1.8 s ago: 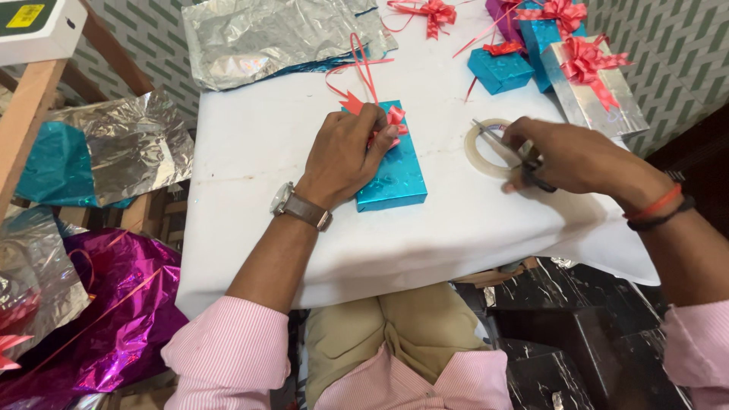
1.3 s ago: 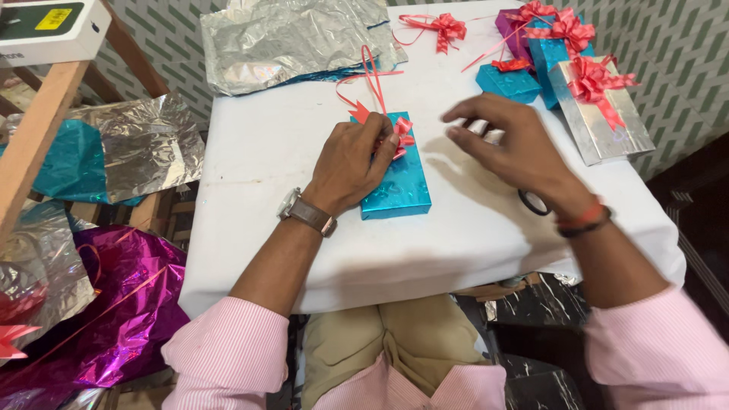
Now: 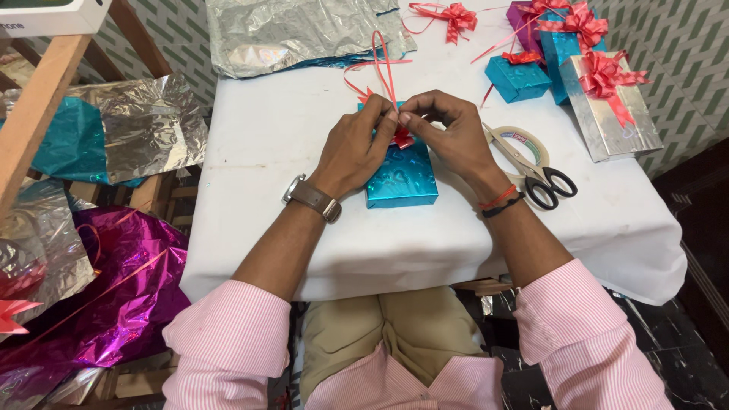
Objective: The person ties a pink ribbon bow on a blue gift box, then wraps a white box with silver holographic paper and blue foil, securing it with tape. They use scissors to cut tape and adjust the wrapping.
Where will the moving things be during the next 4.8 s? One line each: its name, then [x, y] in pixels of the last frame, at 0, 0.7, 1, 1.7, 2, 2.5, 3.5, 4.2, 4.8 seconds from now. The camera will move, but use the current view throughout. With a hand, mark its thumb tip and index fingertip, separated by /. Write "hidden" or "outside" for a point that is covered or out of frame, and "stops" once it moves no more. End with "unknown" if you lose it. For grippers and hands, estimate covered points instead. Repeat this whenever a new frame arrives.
left hand: [394, 112]/[389, 118] [399, 115]/[389, 121] [403, 116]/[391, 122] [401, 115]/[391, 120] [401, 116]/[392, 119] [402, 113]/[392, 120] [402, 119]/[391, 123] [404, 129]/[397, 131] [403, 141]/[399, 139]
right hand: [404, 120]/[404, 111] [413, 114]/[406, 111] [413, 115]/[406, 113] [415, 115]/[410, 116] [415, 114]/[406, 115] [414, 118]/[403, 117] [411, 114]/[405, 116] [434, 93]/[418, 99] [419, 124]/[406, 120]

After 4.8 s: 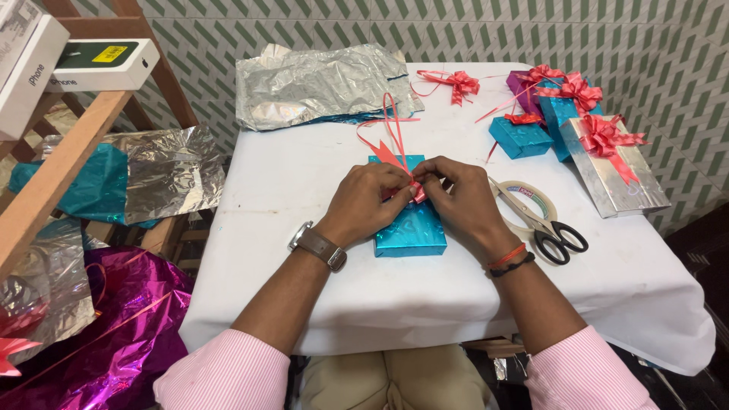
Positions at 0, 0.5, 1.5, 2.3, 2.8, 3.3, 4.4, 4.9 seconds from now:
pink ribbon bow: [416, 190] [412, 190] [409, 188] [407, 184] [412, 184] [412, 181] [403, 175] [408, 172]
left hand: [413, 193]/[409, 191] [404, 185]/[398, 170] [402, 194]/[408, 174] [402, 194]/[402, 171] [402, 193]/[400, 186] [403, 182]/[403, 175] [398, 191]/[394, 160] [395, 176]/[394, 168]
right hand: [428, 178]/[416, 173] [427, 182]/[416, 174] [432, 181]/[420, 174] [420, 193]/[414, 181] [435, 184]/[419, 178] [429, 193]/[416, 172] [428, 185]/[421, 164] [420, 196]/[418, 167]

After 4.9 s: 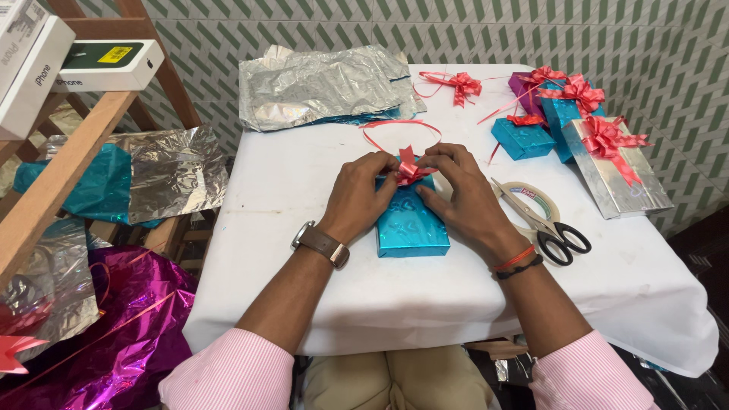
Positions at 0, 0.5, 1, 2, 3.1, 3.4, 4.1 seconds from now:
blue foil-wrapped gift box: [411, 208] [411, 208] [411, 208] [410, 207] [410, 207] [410, 207] [406, 190]
pink ribbon bow: [409, 171] [412, 170] [449, 106] [414, 151] [407, 167] [405, 167] [414, 154]
left hand: [396, 175]/[396, 168] [401, 172]/[403, 164] [421, 180]/[383, 118] [367, 146]/[362, 148] [371, 146]/[363, 158] [369, 145]/[359, 156] [386, 160]/[366, 168]
right hand: [421, 195]/[419, 166] [423, 189]/[426, 172] [472, 117]/[456, 117] [433, 149]/[430, 158] [417, 170]/[422, 166] [415, 166]/[431, 155] [452, 149]/[441, 153]

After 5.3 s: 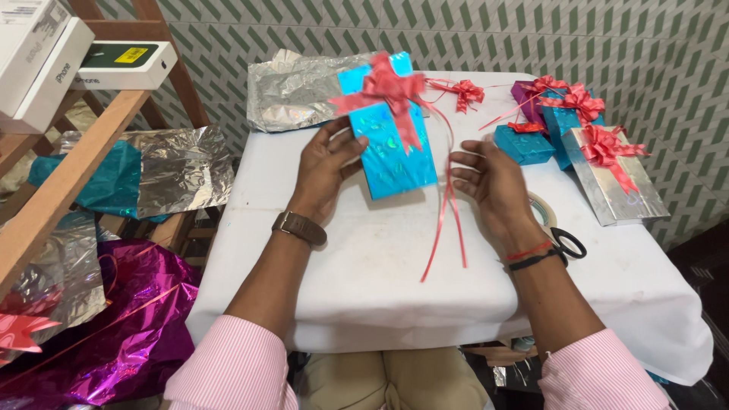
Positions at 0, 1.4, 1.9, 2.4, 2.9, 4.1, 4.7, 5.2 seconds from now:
blue foil-wrapped gift box: [387, 128] [407, 153] [413, 161] [437, 151] [419, 138] [390, 151] [389, 138] [389, 138]
pink ribbon bow: [391, 87] [417, 113] [414, 122] [429, 110] [389, 102] [393, 113] [382, 109] [394, 101]
left hand: [364, 142]/[355, 119] [380, 158]/[372, 137] [386, 165]/[383, 151] [406, 171]/[408, 155] [394, 159]/[387, 140] [390, 158]/[387, 140] [376, 145]/[372, 134] [373, 145]/[364, 130]
right hand: [493, 137]/[464, 147] [455, 160]/[440, 165] [437, 178]/[429, 160] [443, 170]/[428, 148] [430, 171]/[436, 141] [426, 165]/[427, 160] [409, 186]/[430, 159] [416, 179]/[424, 160]

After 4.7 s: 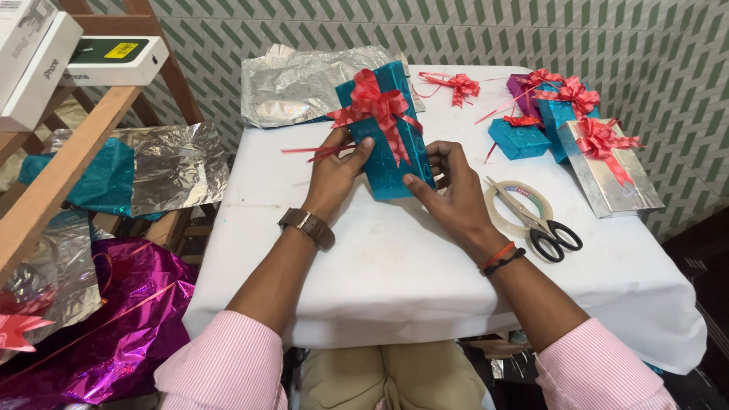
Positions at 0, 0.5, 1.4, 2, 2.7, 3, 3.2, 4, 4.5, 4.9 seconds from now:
pink ribbon bow: [377, 102] [389, 95] [390, 99] [390, 102] [382, 99] [386, 101] [386, 101] [387, 100] [395, 102] [385, 102]
left hand: [371, 140]/[368, 128] [369, 139]/[359, 124] [370, 144]/[358, 130] [372, 145]/[362, 128] [371, 148]/[345, 134] [371, 148]/[348, 129] [372, 148]/[348, 132] [374, 148]/[348, 127] [392, 143]/[361, 128] [378, 145]/[355, 133]
right hand: [405, 180]/[426, 152] [412, 172]/[420, 154] [409, 179]/[417, 156] [411, 179]/[419, 158] [412, 174]/[411, 158] [415, 174]/[412, 158] [415, 175]/[413, 158] [415, 174]/[422, 150] [387, 210]/[432, 128] [400, 189]/[423, 139]

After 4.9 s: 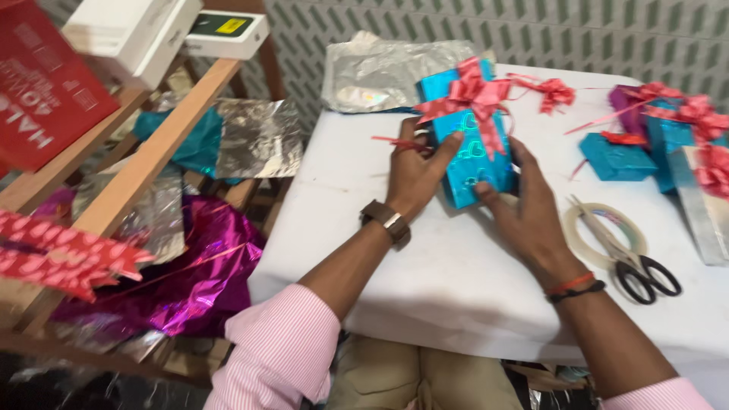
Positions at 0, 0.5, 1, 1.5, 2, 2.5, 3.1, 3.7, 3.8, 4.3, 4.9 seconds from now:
blue foil-wrapped gift box: [469, 134] [432, 140] [418, 156] [402, 167] [390, 167] [382, 182] [356, 183] [398, 164] [458, 129] outside [726, 192]
pink ribbon bow: [476, 92] [440, 97] [432, 121] [403, 125] [393, 123] [383, 148] [308, 172] [336, 157] [389, 117] outside outside
left hand: [459, 137]/[436, 121] [417, 143]/[403, 132] [401, 170]/[390, 144] [387, 169]/[377, 163] [384, 174]/[369, 156] [355, 207]/[350, 171] [373, 224]/[354, 178] [389, 213]/[379, 156] [404, 195]/[385, 156] [429, 138]/[415, 126] [424, 166]/[411, 151]
right hand: [474, 186]/[509, 138] [472, 183]/[479, 154] [449, 201]/[446, 183] [451, 199]/[450, 177] [394, 255]/[422, 172] [425, 240]/[438, 202] [383, 251]/[408, 213] [472, 213]/[442, 198] [505, 196]/[487, 182] outside [710, 254]/[721, 217]

